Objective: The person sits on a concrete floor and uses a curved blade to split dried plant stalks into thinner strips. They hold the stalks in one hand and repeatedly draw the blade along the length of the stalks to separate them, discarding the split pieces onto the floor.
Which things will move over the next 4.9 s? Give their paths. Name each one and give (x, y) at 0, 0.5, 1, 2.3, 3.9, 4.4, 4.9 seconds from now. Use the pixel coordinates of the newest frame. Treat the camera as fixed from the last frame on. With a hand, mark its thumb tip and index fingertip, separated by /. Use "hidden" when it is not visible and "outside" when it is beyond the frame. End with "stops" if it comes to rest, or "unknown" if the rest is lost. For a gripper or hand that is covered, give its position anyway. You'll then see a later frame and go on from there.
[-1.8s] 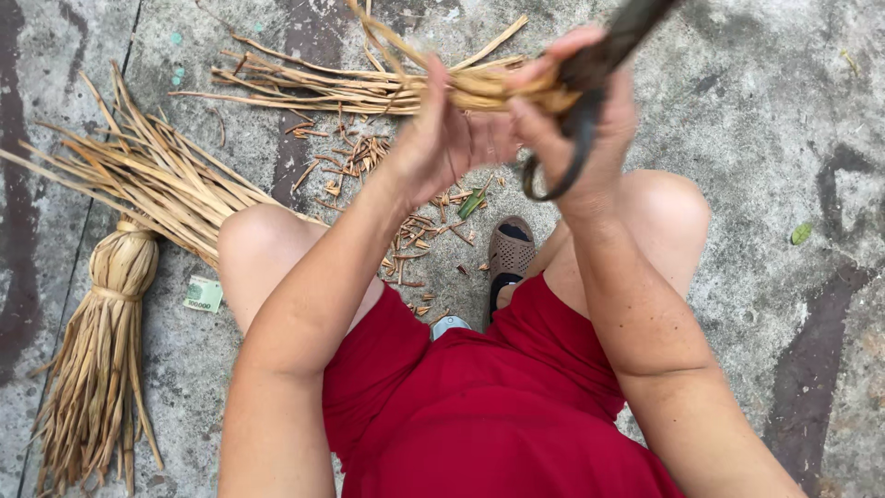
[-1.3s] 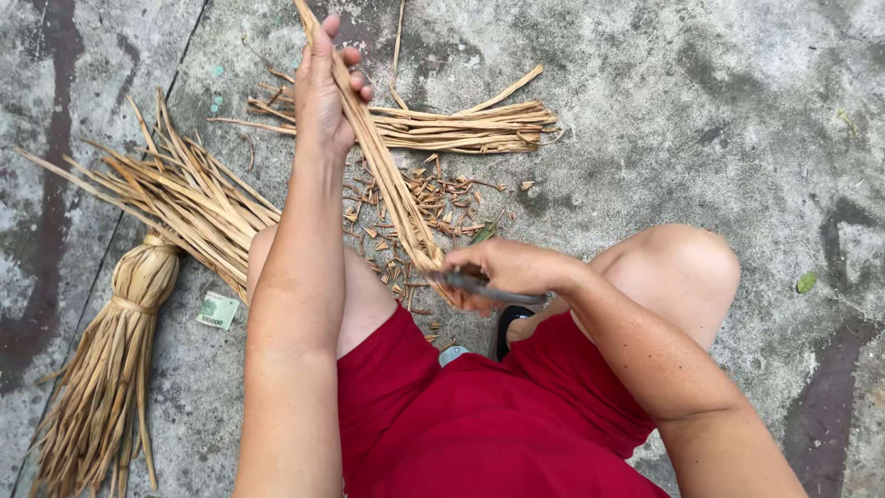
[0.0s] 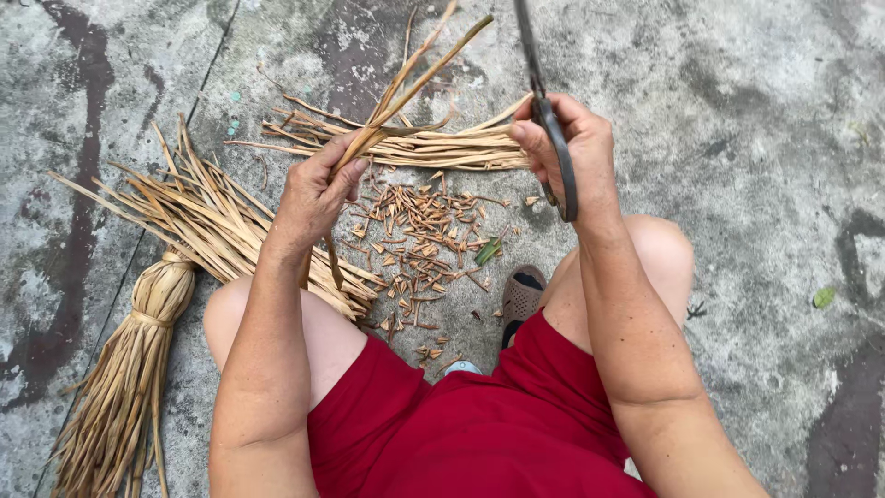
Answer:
large black metal scissors: (542, 105) (499, 102) (429, 174) (343, 195) (414, 78) (467, 110) (426, 133)
small bunch of dried stalks: (353, 149) (334, 184) (247, 176) (351, 231) hidden hidden hidden
left hand: (367, 163)/(368, 132) (347, 193)/(359, 171) (250, 143)/(257, 110) (273, 130)/(286, 137) (256, 270)/(237, 268) (103, 281)/(119, 279) (125, 266)/(131, 262)
right hand: (512, 126)/(522, 114) (473, 128)/(480, 116) (422, 189)/(417, 183) (327, 239)/(327, 206) (410, 42)/(398, 54) (447, 123)/(452, 101) (421, 157)/(417, 121)

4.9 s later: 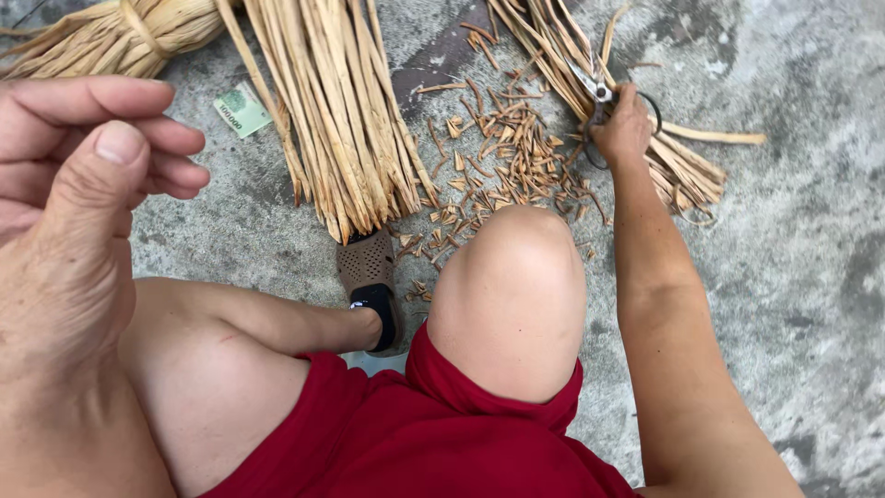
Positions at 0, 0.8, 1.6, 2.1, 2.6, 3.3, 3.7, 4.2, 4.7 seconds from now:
large black metal scissors: (608, 100) (646, 107) hidden hidden hidden outside outside outside outside
small bunch of dried stalks: (615, 111) (624, 132) hidden hidden (495, 339) outside outside outside outside
left hand: (126, 132)/(140, 105) (101, 313)/(121, 284) outside (182, 475)/(186, 468) outside outside (13, 356)/(112, 279) outside outside
right hand: (576, 117)/(616, 77) (612, 110)/(646, 88) unknown

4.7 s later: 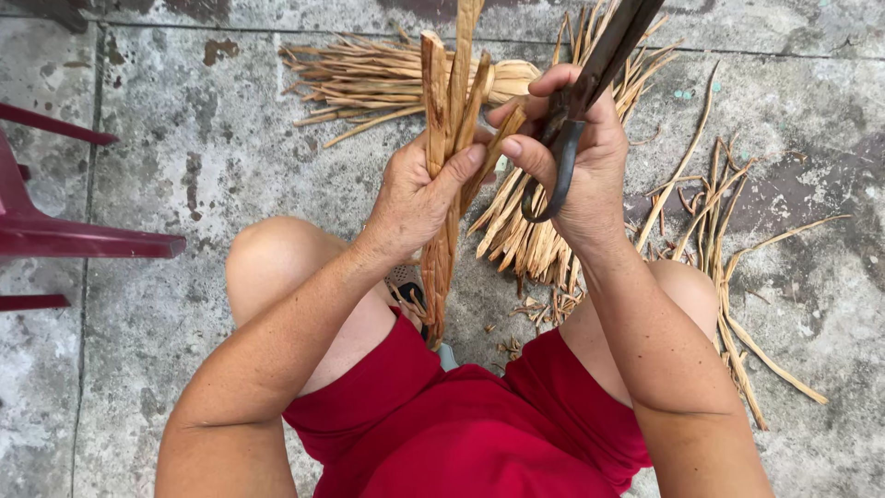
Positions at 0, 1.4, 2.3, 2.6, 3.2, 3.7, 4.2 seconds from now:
large black metal scissors: (571, 108) (541, 117) (542, 120) (529, 108) (456, 135) stops
small bunch of dried stalks: (447, 166) (414, 161) (426, 165) (408, 160) (389, 154) stops
left hand: (472, 150)/(485, 135) (458, 152)/(451, 144) (472, 159)/(468, 141) (439, 124)/(440, 116) (407, 104)/(416, 110) (403, 99)/(411, 102) (404, 112)/(407, 110)
right hand: (504, 145)/(536, 96) (479, 146)/(507, 98) (479, 143)/(513, 95) (467, 154)/(496, 96) (412, 190)/(457, 115) (412, 188)/(447, 122) (418, 186)/(436, 149)

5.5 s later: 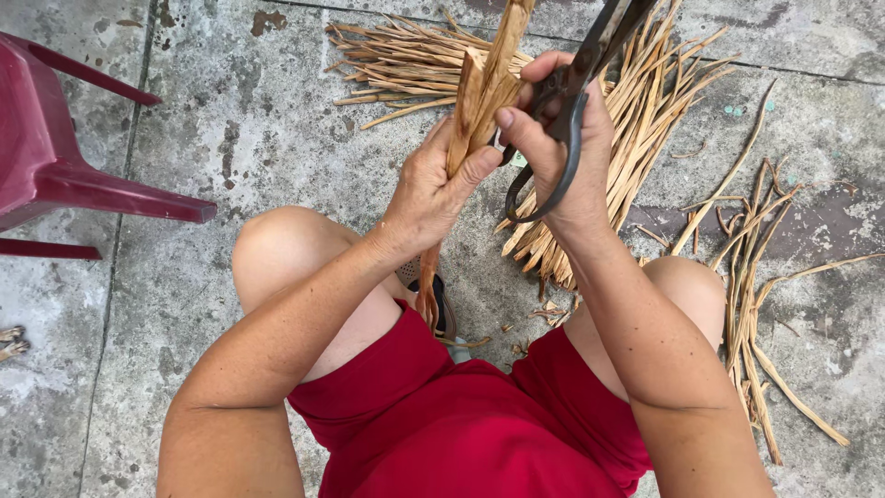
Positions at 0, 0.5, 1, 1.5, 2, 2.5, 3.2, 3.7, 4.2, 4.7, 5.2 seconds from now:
large black metal scissors: (574, 83) (573, 84) (563, 91) (482, 125) (475, 126) (478, 134) (522, 113) (552, 34) (639, 74) (564, 60) (545, 57)
small bunch of dried stalks: (463, 145) (437, 158) (436, 156) (413, 149) (413, 150) (419, 153) (437, 156) (453, 157) (454, 179) (420, 146) (413, 148)
left hand: (500, 151)/(495, 114) (480, 143)/(481, 134) (476, 145)/(483, 128) (428, 101)/(434, 81) (437, 104)/(441, 93) (444, 110)/(444, 106) (462, 121)/(471, 97) (466, 152)/(460, 159) (468, 120)/(489, 133) (467, 132)/(474, 124) (458, 133)/(466, 118)
right hand: (497, 114)/(528, 77) (505, 118)/(528, 73) (490, 128)/(516, 84) (434, 180)/(473, 109) (427, 172)/(466, 119) (436, 173)/(462, 138) (463, 141)/(486, 98) (489, 85)/(528, 30) (570, 90)/(584, 31) (491, 108)/(512, 54) (475, 99)/(500, 43)

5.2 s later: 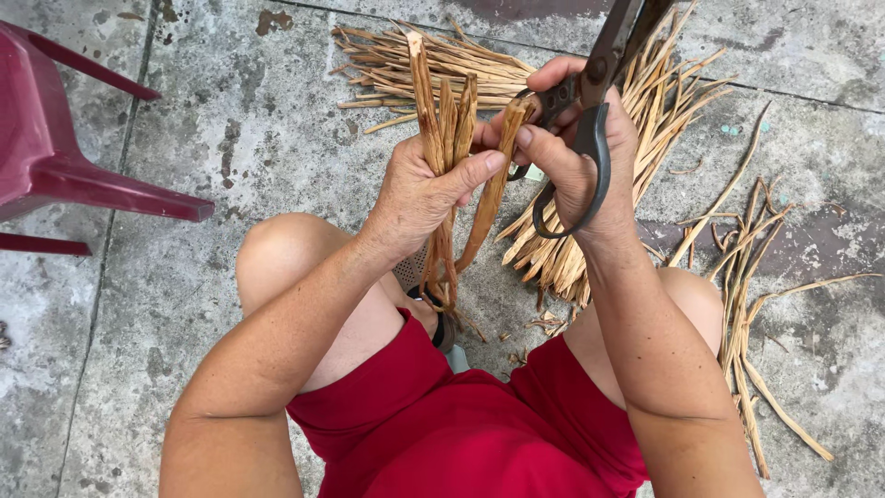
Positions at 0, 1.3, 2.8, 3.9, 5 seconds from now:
large black metal scissors: (589, 94) (490, 137) (547, 115) (566, 105) (473, 141)
small bunch of dried stalks: (449, 173) (427, 154) (439, 174) (437, 179) (414, 162)
left hand: (495, 160)/(501, 144) (456, 121)/(461, 110) (476, 149)/(475, 129) (472, 154)/(476, 144) (434, 113)/(439, 103)
right hand: (517, 130)/(544, 78) (445, 184)/(476, 133) (484, 151)/(508, 106) (494, 135)/(527, 93) (422, 189)/(468, 121)

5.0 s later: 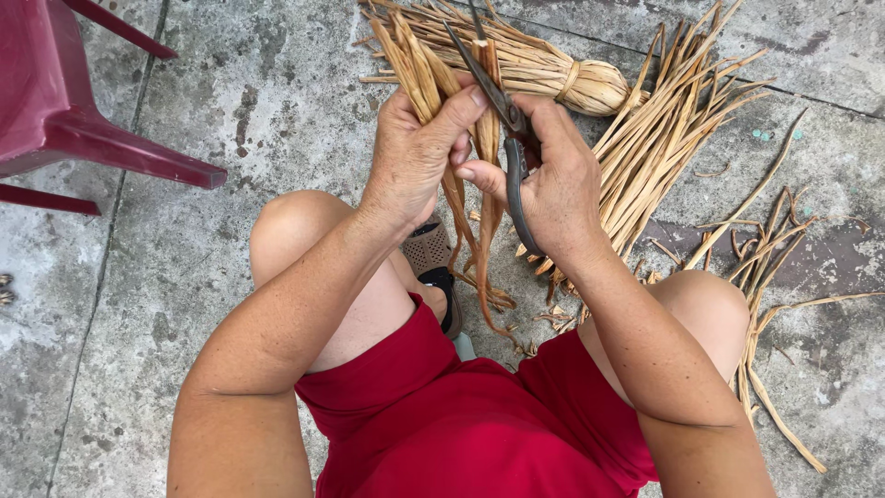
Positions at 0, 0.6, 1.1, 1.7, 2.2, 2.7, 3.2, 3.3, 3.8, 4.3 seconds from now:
large black metal scissors: (513, 127) (605, 98) (580, 93) (634, 144) (507, 260) (639, 168) (611, 123) (609, 123) (625, 124) (683, 107)
small bunch of dried stalks: (448, 145) (442, 130) (549, 152) (579, 183) (460, 70) outside (437, 56) (440, 58) (412, 48) (411, 70)
left hand: (475, 95)/(480, 85) (460, 69)/(469, 62) (621, 268)/(614, 220) (578, 75)/(594, 82) outside outside (494, 49)/(496, 24) (499, 51)/(499, 31) (469, 46)/(471, 37) (466, 81)/(467, 73)
right hand: (455, 174)/(509, 105) (539, 101)/(561, 77) (594, 109)/(528, 111) (568, 167)/(595, 113) (485, 271)/(490, 255) (589, 189)/(605, 147) (566, 164)/(598, 112) (564, 167)/(595, 114) (583, 148)/(597, 119) (629, 129)/(647, 107)

